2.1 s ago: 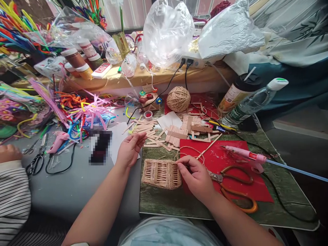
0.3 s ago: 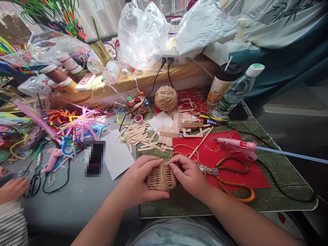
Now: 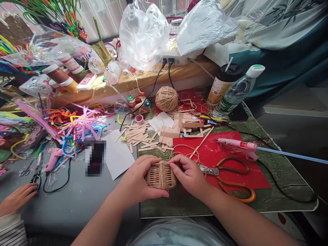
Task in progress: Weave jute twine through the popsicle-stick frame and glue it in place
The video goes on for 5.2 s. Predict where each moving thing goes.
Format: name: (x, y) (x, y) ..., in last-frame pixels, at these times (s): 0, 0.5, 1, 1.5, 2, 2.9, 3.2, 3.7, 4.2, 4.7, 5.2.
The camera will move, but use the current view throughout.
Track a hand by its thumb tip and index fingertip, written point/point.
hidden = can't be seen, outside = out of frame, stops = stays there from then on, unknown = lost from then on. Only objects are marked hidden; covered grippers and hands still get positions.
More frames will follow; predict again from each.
loose jute twine strand: (180, 146) (181, 146) (181, 146) (180, 146) (180, 147) (175, 148) stops
left hand: (168, 198)/(163, 162) (164, 198)/(159, 165) (162, 201)/(155, 165) (160, 200)/(156, 164) (140, 165)/(148, 148) (140, 150)/(142, 149) (142, 151)/(141, 150) (141, 153)/(140, 153) (138, 150)/(140, 155) (139, 147)/(141, 144) (143, 150)/(142, 147)
right hand: (171, 164)/(169, 166) (173, 166)/(173, 168) (176, 166)/(174, 168) stops

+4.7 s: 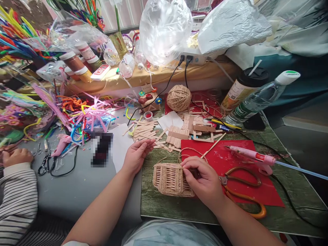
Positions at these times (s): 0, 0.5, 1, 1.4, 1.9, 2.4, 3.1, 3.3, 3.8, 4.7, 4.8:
left hand: (148, 143)/(149, 141) (151, 147)/(149, 144) (151, 148)/(151, 150) (151, 146)/(153, 150) (152, 153)/(151, 153) (146, 147)/(143, 153) (147, 146)/(148, 151) (150, 149)/(151, 149) (147, 149)/(147, 152) (152, 155)/(149, 155) (152, 156)/(149, 155)

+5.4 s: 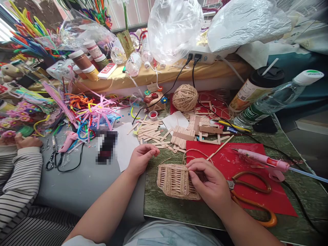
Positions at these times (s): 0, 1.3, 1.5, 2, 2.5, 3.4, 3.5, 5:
woven jute and stick basket: (176, 181) (177, 181) (177, 181) (177, 182) (181, 182) (184, 178) (184, 178) (185, 175)
loose jute twine strand: (190, 150) (192, 150) (191, 150) (191, 151) (194, 151) (202, 153) (203, 152) (208, 161)
left hand: (155, 151)/(155, 151) (156, 151)/(155, 152) (162, 162)/(166, 156) (166, 166)/(167, 166) (180, 206)/(180, 167) (181, 196)/(189, 170) (182, 196)/(188, 171) (184, 193)/(186, 170)
right hand: (191, 172)/(188, 172) (191, 171)/(189, 172) (193, 172)/(189, 173) (193, 170)/(189, 170) (195, 171)/(191, 172) (194, 183)/(191, 181) (194, 183)/(191, 181) (268, 188)/(268, 197)

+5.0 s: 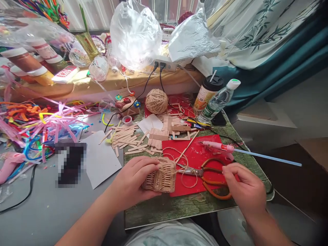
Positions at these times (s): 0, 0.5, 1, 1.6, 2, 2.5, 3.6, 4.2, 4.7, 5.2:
pink hot glue gun with long glue stick: (218, 147) (224, 147) (197, 175) (195, 176) (195, 175) (195, 175) (196, 177) (197, 178) (226, 154) (221, 152)
left hand: (160, 192)/(160, 169) (160, 191)/(160, 173) (160, 191)/(162, 176) (159, 190)/(162, 176) (158, 189)/(162, 176) (158, 189)/(162, 176) stops
right hand: (223, 169)/(224, 177) (221, 152)/(224, 148) (197, 180)/(196, 179) (198, 184)/(197, 187) (198, 183)/(199, 186) (198, 185)/(200, 187) (198, 186)/(198, 187) (197, 187)/(194, 186) (221, 161)/(211, 154) (249, 167)/(250, 169)

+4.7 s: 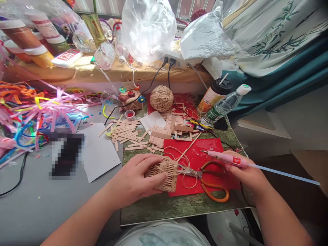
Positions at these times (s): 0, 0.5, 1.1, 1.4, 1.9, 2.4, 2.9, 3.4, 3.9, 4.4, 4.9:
woven jute and stick basket: (163, 174) (164, 174) (162, 174) (161, 175) (162, 173) (156, 172) stops
pink hot glue gun with long glue stick: (228, 159) (222, 155) stops
loose jute twine strand: (181, 157) (181, 157) (176, 150) (173, 151) stops
left hand: (158, 186)/(165, 176) (160, 185)/(166, 175) (159, 188)/(167, 171) (161, 192)/(161, 159) (160, 191)/(161, 159) (150, 184)/(156, 161) (149, 185)/(153, 164) (149, 184)/(152, 164) stops
right hand: (223, 165)/(213, 157) (249, 173)/(249, 175) (173, 173)/(169, 176) (176, 170)/(172, 172) (176, 171)/(172, 172) (175, 167)/(173, 169) (174, 172)/(175, 173) (172, 168)/(172, 170) (172, 164)/(169, 162) (176, 167)/(174, 169) (173, 167)/(172, 169)

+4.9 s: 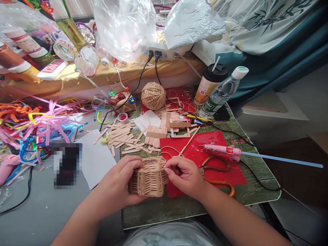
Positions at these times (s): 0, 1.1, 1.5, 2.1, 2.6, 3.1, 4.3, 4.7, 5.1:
woven jute and stick basket: (148, 177) (153, 178) (161, 185) (170, 186) (167, 180) (166, 180) (165, 178) (167, 177) (167, 176)
left hand: (145, 189)/(144, 168) (154, 195)/(158, 163) (155, 196)/(165, 170) (173, 206)/(166, 175) (167, 200)/(161, 172) (169, 199)/(166, 166) (166, 191)/(169, 166) (164, 190)/(168, 166) (162, 189)/(166, 166)
right hand: (166, 170)/(165, 172) (162, 167)/(156, 162) (170, 172)/(166, 167) (187, 177)/(184, 172) (178, 173)/(175, 171) (173, 170)/(170, 168) (174, 170)/(169, 166) (181, 175)/(177, 173) (184, 178)/(181, 176)

